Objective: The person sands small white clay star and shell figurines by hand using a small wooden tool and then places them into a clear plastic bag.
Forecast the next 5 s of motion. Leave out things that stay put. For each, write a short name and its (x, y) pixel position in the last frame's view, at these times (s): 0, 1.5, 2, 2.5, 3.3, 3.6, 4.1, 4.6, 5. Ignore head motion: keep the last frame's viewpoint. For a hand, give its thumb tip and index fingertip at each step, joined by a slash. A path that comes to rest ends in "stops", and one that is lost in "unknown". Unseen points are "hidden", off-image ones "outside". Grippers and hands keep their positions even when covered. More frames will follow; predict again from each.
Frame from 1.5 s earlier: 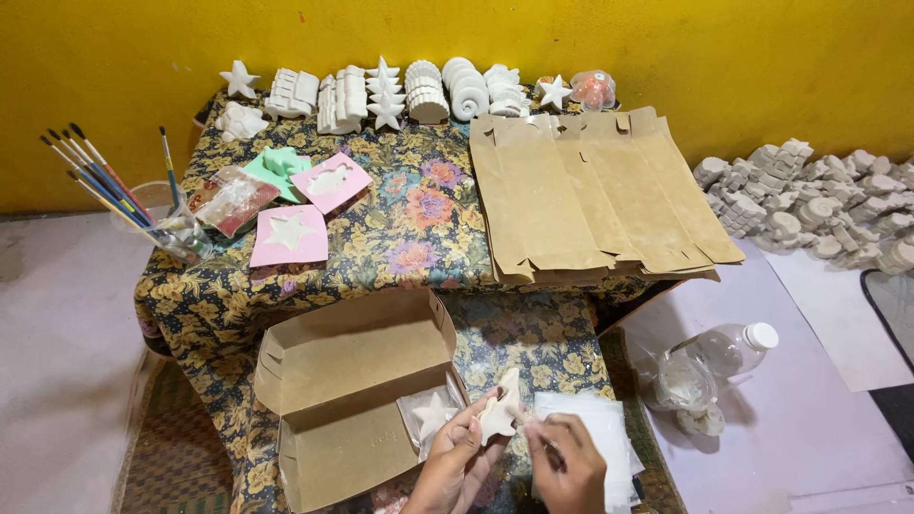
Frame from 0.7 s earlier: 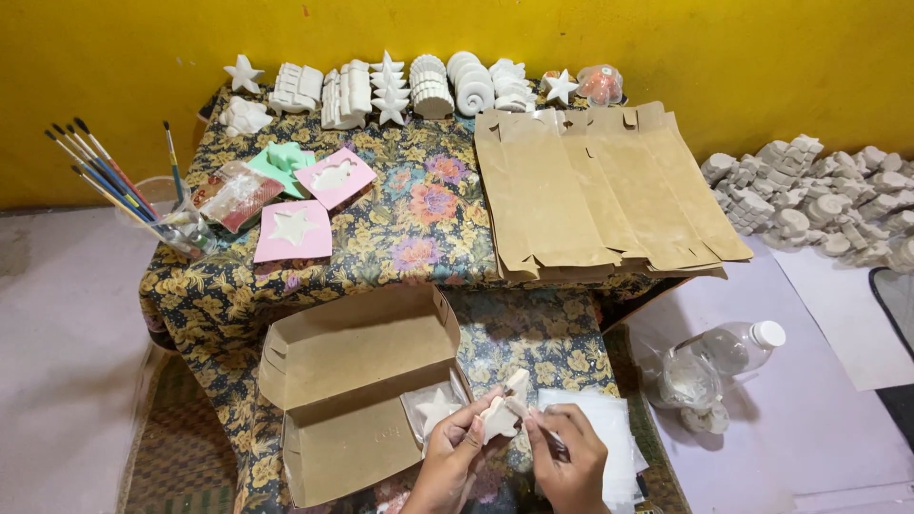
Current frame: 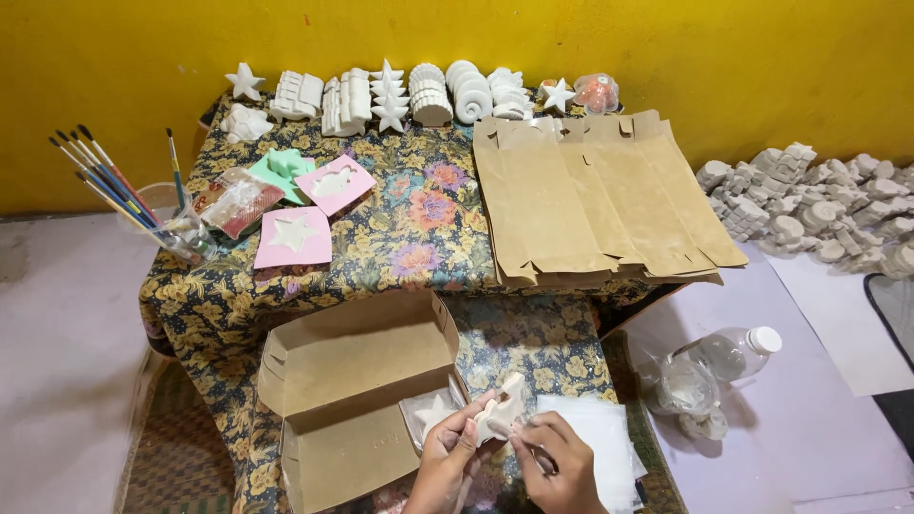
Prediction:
small white sanding tool: (531, 443) (560, 359) stops
clear plastic bag: (591, 445) (591, 445) (591, 445) (617, 461) (557, 437) (475, 429) (426, 418) (404, 429) (396, 413)
left hand: (477, 424)/(492, 400) (473, 452)/(483, 425) (573, 490)/(570, 457) (602, 477)/(564, 415) (575, 484)/(544, 417) (450, 418)/(452, 421) (433, 468)/(423, 470) (426, 484)/(417, 473) (446, 449)/(453, 423)
right hand: (513, 445)/(517, 444) (509, 411)/(506, 363) (587, 443)/(601, 403) (670, 438)/(666, 422) (575, 450)/(594, 400) (541, 449)/(551, 401) (433, 482)/(429, 461) (445, 441)/(441, 425) (495, 437)/(508, 404)

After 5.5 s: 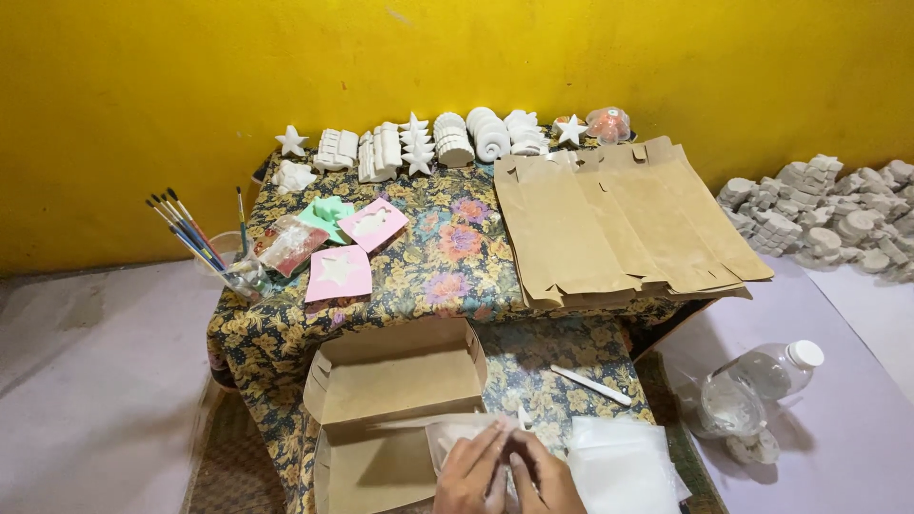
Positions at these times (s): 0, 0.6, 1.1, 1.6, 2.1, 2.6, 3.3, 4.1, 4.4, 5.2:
white clay dolphin figurine: (524, 420) (524, 420) (524, 420) (524, 420) (523, 468) (533, 457) (491, 448) (484, 438) (504, 428) (470, 451)
clear plastic bag: (454, 438) (500, 381) (387, 451) (388, 437) (401, 427) (422, 435) (439, 443) (461, 428) (485, 429) (448, 455)
left hand: (503, 464)/(507, 435) (488, 483)/(487, 456) (402, 451)/(403, 444) (397, 443)/(401, 452) (412, 443)/(421, 441) (428, 449)/(451, 443) (435, 463)/(442, 450) (483, 478)/(481, 456) (491, 486)/(499, 472) (477, 479)/(455, 443)
right hand: (515, 463)/(502, 438) (521, 458)/(544, 394) (530, 439)/(542, 409) (503, 457)/(530, 429) (514, 496)/(508, 453) (528, 464)/(536, 418) (509, 464)/(535, 395) (488, 475)/(511, 399) (512, 456)/(504, 436) (484, 476)/(499, 408)

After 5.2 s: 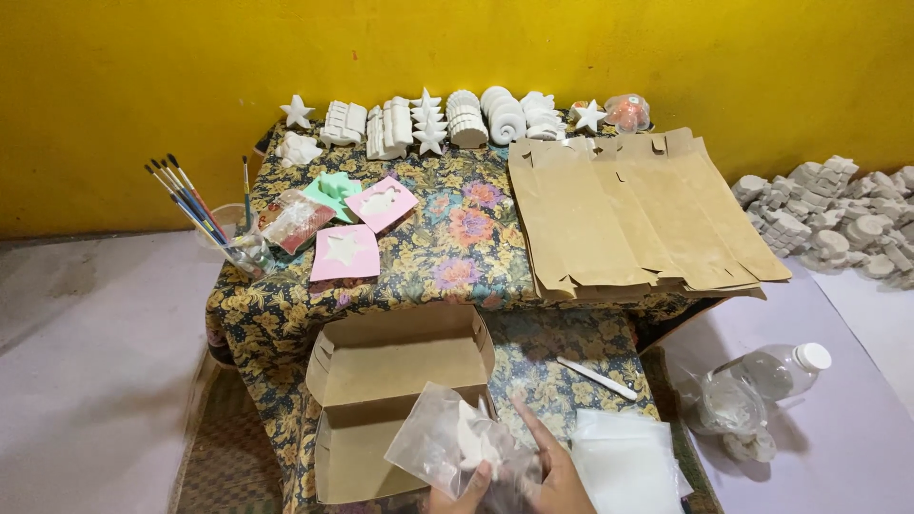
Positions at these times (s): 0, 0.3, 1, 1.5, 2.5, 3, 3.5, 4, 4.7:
white clay dolphin figurine: (474, 440) (476, 439) (491, 446) (506, 454) (508, 436) (509, 435) (542, 426) (548, 444) (562, 439)
clear plastic bag: (460, 445) (466, 442) (488, 440) (507, 454) (506, 449) (500, 444) (511, 413) (522, 415) (551, 381)
left hand: (486, 469)/(463, 432) (478, 473)/(472, 453) (476, 490)/(478, 474) (491, 474)/(480, 477) (480, 434)/(473, 460) (481, 442)/(478, 460) (401, 417)/(440, 361) (468, 413)/(465, 407) (543, 458)/(539, 418)
right hand: (499, 470)/(514, 401) (511, 487)/(515, 437) (568, 450)/(571, 389) (517, 477)/(521, 440) (516, 483)/(518, 433) (519, 473)/(518, 432) (549, 441)/(555, 421) (552, 463)/(552, 426) (561, 451)/(564, 412)

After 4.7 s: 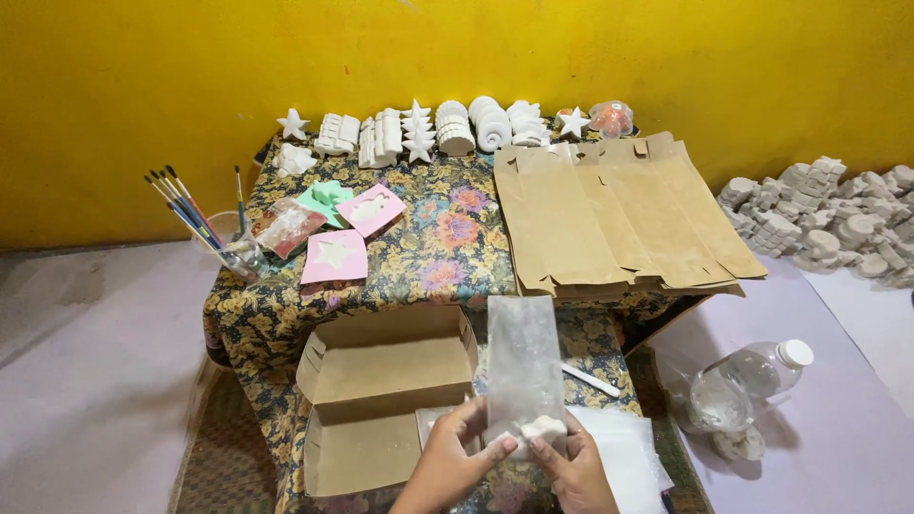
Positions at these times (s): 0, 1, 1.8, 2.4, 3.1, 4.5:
white clay dolphin figurine: (534, 433) hidden hidden hidden hidden (452, 432)
clear plastic bag: (524, 377) (544, 392) (533, 435) (527, 430) (521, 445) (456, 437)
left hand: (508, 447)/(508, 410) (509, 416)/(493, 402) (504, 419)/(509, 427) (534, 443)/(516, 387) (500, 435)/(502, 416) (445, 454)/(452, 446)
right hand: (536, 446)/(541, 409) (570, 422)/(589, 393) (542, 449)/(546, 413) (554, 418)/(548, 407) (539, 440)/(538, 435) (476, 437)/(467, 422)

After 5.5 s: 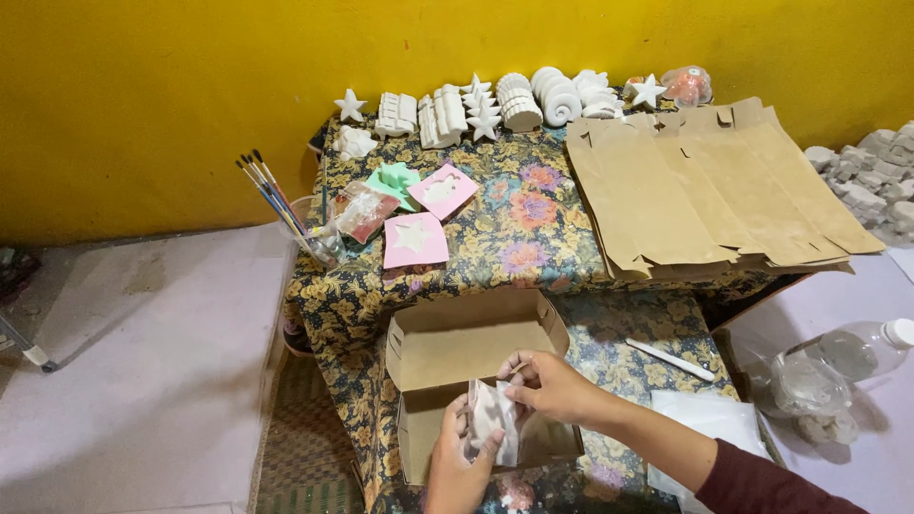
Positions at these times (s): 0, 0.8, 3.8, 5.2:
clear plastic bag: (493, 420) (499, 419) (507, 407) (507, 407)
pink silicone star mold: (414, 240) (414, 240) (595, 347) (603, 398)
white clay star: (413, 236) (413, 236) (591, 342) (602, 389)
left hand: (499, 429)/(469, 398) (513, 446)/(470, 392) (466, 411)/(440, 386) (618, 396)/(607, 388)
right hand: (511, 393)/(503, 383) (522, 399)/(519, 403) (646, 342)/(650, 352) (650, 380)/(649, 390)

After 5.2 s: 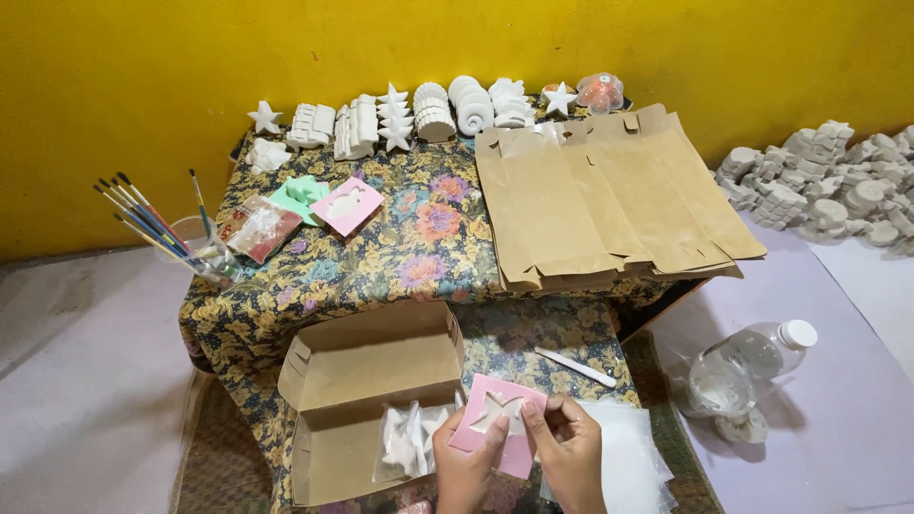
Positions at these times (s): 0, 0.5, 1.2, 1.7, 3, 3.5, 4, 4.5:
pink silicone star mold: (500, 424) (504, 417) (505, 410) (505, 421) (523, 414) (521, 412) (552, 382) (529, 389)
white clay star: (498, 415) (501, 412) (503, 404) (503, 414) (525, 402) (522, 401) (535, 386) (514, 401)
left hand: (502, 425)/(495, 416) (455, 409)/(490, 415) (459, 399)/(489, 417) (463, 400)/(484, 428) (483, 382)/(506, 412) (484, 380)/(511, 402) (509, 396)/(497, 368) (531, 426)/(515, 383)
right hand: (527, 410)/(527, 420) (528, 402)/(526, 414) (534, 392)/(524, 394) (536, 392)/(537, 402) (554, 392)/(544, 385) (555, 394)/(537, 385) (568, 398)/(568, 408) (544, 403)/(549, 408)

